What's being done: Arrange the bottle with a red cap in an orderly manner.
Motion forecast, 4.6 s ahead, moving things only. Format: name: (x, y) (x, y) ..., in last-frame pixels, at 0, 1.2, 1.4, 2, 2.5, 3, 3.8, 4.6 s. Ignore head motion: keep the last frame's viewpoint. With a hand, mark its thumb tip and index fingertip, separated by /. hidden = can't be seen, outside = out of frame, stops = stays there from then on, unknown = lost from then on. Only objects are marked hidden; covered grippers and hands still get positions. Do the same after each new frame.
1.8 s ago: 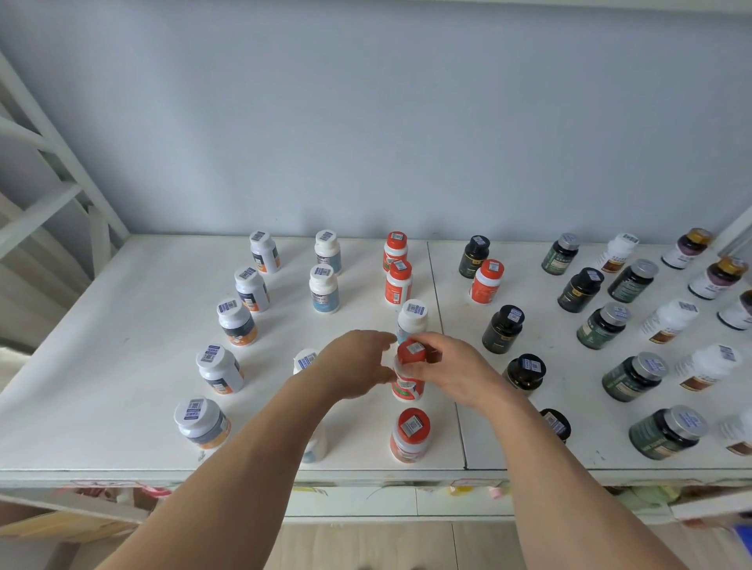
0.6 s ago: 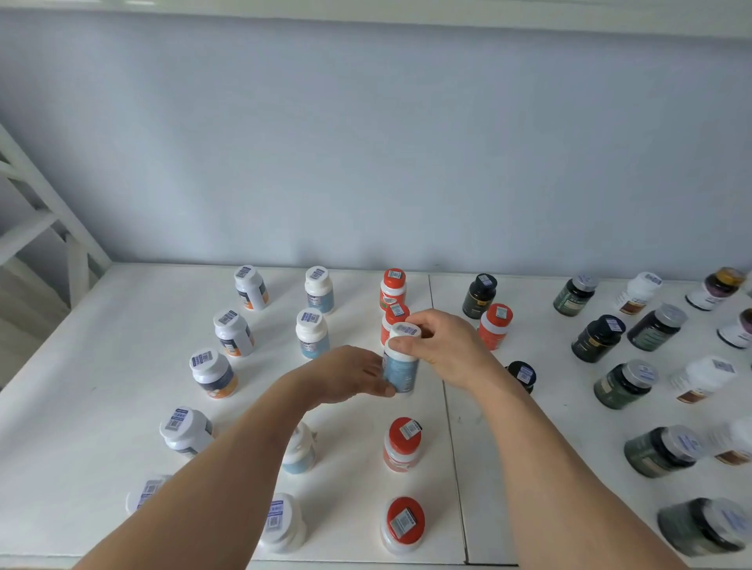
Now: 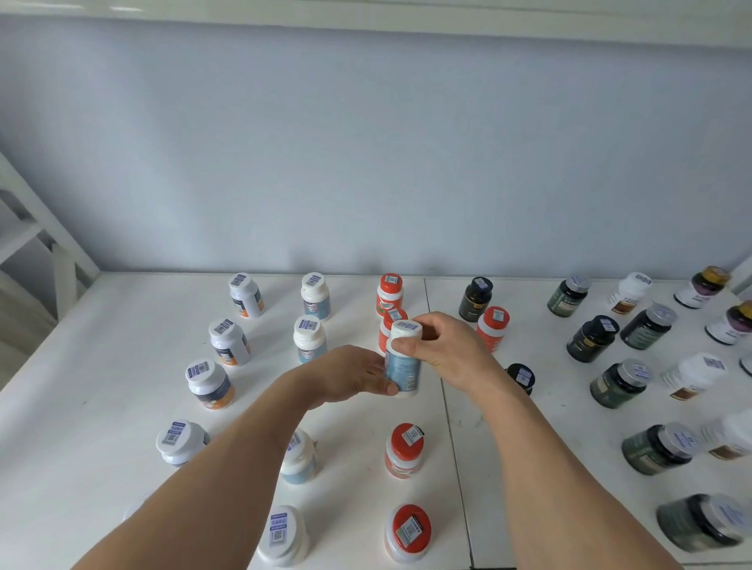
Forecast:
white bottle with light blue label: (403, 356) (342, 375) (328, 379) (325, 382) (313, 369) stops
red-capped bottle: (390, 327) (390, 327) (390, 327) (390, 327) (390, 327) (397, 325) (399, 314) (392, 338)
left hand: (401, 387)/(397, 372) (293, 368)/(290, 362) (279, 375)/(277, 370) (271, 367)/(273, 364) (351, 329)/(344, 324) (385, 344)/(372, 320) (403, 336)/(400, 326) (377, 349)/(372, 325)
right hand: (394, 339)/(405, 325) (314, 373)/(326, 354) (296, 381)/(307, 362) (285, 390)/(307, 361) (382, 320)/(399, 294) (390, 320)/(398, 300) (393, 294)/(402, 286) (385, 337)/(395, 313)

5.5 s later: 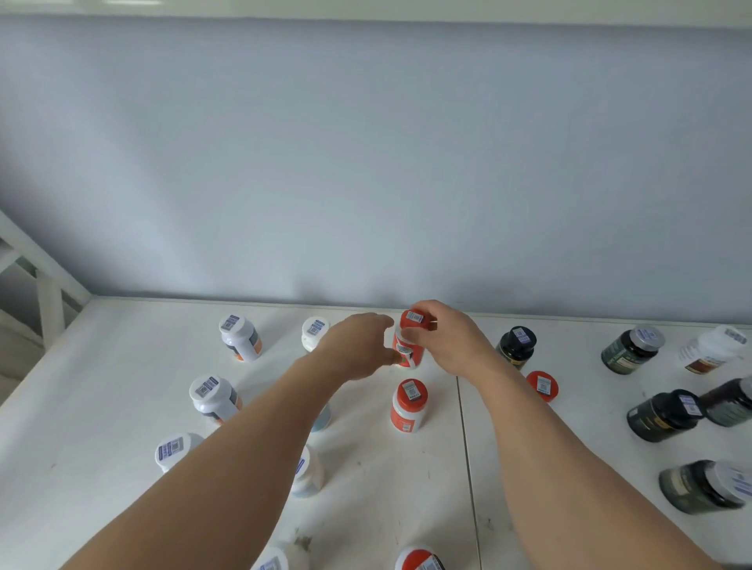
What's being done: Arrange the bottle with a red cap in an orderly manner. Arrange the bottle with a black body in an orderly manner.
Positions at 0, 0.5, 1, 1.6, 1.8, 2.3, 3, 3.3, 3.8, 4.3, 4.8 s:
red-capped bottle: (410, 337) (417, 314) (418, 319) (405, 340) stops
left hand: (403, 352)/(390, 317) (418, 346)/(422, 329) (410, 350)/(407, 323) (389, 352)/(385, 335) (391, 350)/(386, 335) (398, 369)/(398, 352) outside outside outside outside outside
right hand: (402, 328)/(411, 306) (411, 289)/(420, 288) (411, 300)/(422, 291) (395, 340)/(409, 316) (402, 331)/(415, 305) (417, 361)/(419, 340) outside/(564, 569) outside outside outside outside

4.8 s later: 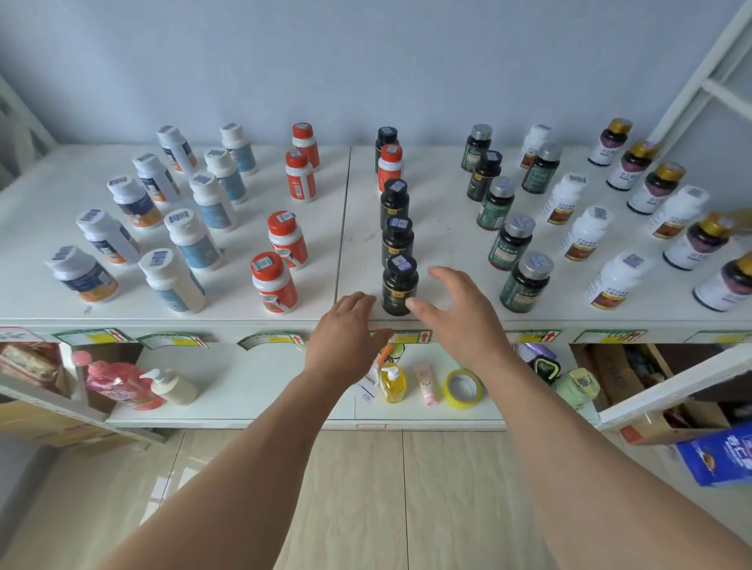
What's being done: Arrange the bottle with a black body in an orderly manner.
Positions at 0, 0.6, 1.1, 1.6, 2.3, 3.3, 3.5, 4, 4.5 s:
black bottle with gold lettering: (399, 284) (406, 270) (407, 262) (399, 276) (398, 288) stops
black bottle with gold lettering: (397, 239) (397, 239) (397, 239) (397, 239) (397, 239) (401, 220) (401, 220) (394, 238) (395, 240)
left hand: (390, 323)/(370, 287) (399, 296)/(390, 278) (404, 285)/(401, 272) (377, 281)/(378, 257) (378, 246)/(374, 224) (401, 230)/(395, 227) (399, 230)/(391, 225) (372, 234)/(371, 214) (374, 199)/(370, 182)
right hand: (410, 297)/(429, 266) (388, 248)/(399, 241) (394, 230)/(404, 234) (391, 266)/(395, 249) (393, 225)/(405, 202) (388, 189)/(399, 194) (389, 189)/(400, 192) (387, 230)/(394, 214) (388, 192)/(400, 170)

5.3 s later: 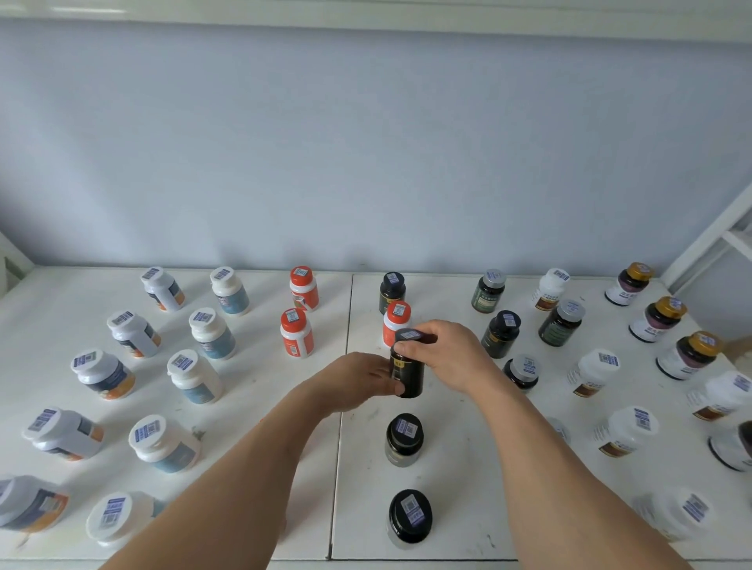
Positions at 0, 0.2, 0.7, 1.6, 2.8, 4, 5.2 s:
red-capped bottle: (396, 321) (396, 321) (396, 321) (397, 324) (398, 309) (297, 363) (296, 383)
left hand: (404, 385)/(398, 374) (405, 383)/(400, 375) (385, 379)/(377, 348) (382, 335)/(373, 309) (397, 325)/(391, 317) (265, 347)/(272, 337) (342, 306)/(337, 298)
right hand: (396, 342)/(407, 336) (396, 340)/(405, 335) (394, 358)/(401, 342) (387, 323)/(396, 301) (387, 290)/(399, 284) (276, 359)/(300, 335) (377, 287)/(390, 275)

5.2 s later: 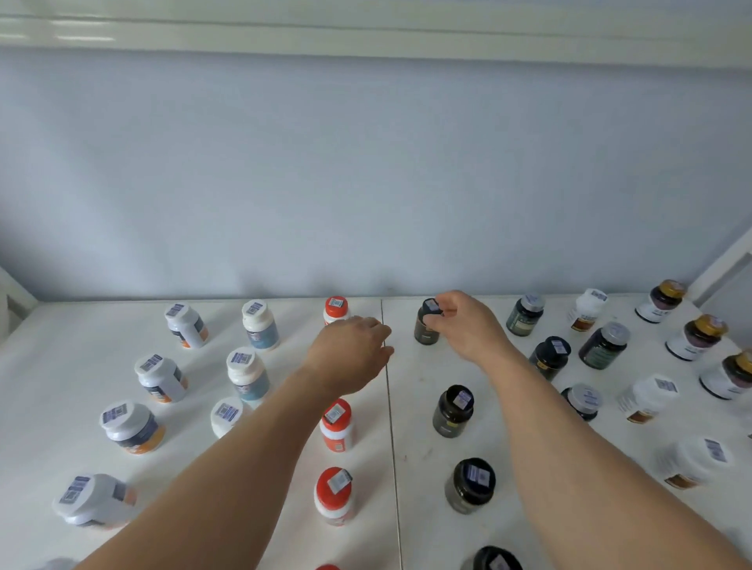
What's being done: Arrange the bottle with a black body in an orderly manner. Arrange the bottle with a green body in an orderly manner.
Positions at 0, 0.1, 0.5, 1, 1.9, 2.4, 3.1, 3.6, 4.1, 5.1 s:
black bottle with gold lettering: (428, 321) (428, 321) (430, 319) (431, 302) (424, 317) stops
left hand: (394, 341)/(384, 331) (404, 332)/(391, 324) (421, 329)/(406, 314) (437, 326)/(430, 316) (411, 324)/(400, 320) (423, 327)/(410, 324) (516, 457)/(493, 441) outside outside outside
right hand: (426, 318)/(435, 304) (430, 314)/(440, 293) (430, 314)/(430, 300) (429, 289)/(434, 286) (423, 316)/(424, 303) (440, 335)/(443, 325) (546, 443)/(536, 422) outside outside outside

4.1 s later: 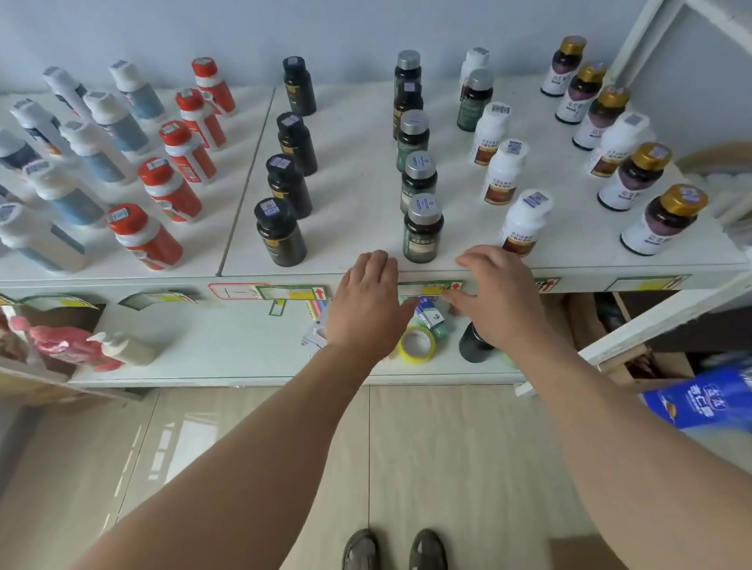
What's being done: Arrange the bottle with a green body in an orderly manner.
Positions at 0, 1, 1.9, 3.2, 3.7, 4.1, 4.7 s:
green bottle with silver cap: (418, 180) (418, 180) (418, 180) (418, 180) (419, 178) (422, 163) (415, 164)
left hand: (416, 291)/(391, 255) (411, 281)/(395, 247) (426, 250)/(420, 238) (384, 209)/(381, 186) (406, 189)/(392, 165) (417, 174)/(410, 167) (407, 170)/(397, 157)
right hand: (447, 294)/(460, 264) (450, 270)/(463, 249) (412, 195)/(425, 179) (417, 181)/(431, 159) (406, 174)/(416, 155) (405, 131)/(420, 133) (402, 138)/(413, 134)

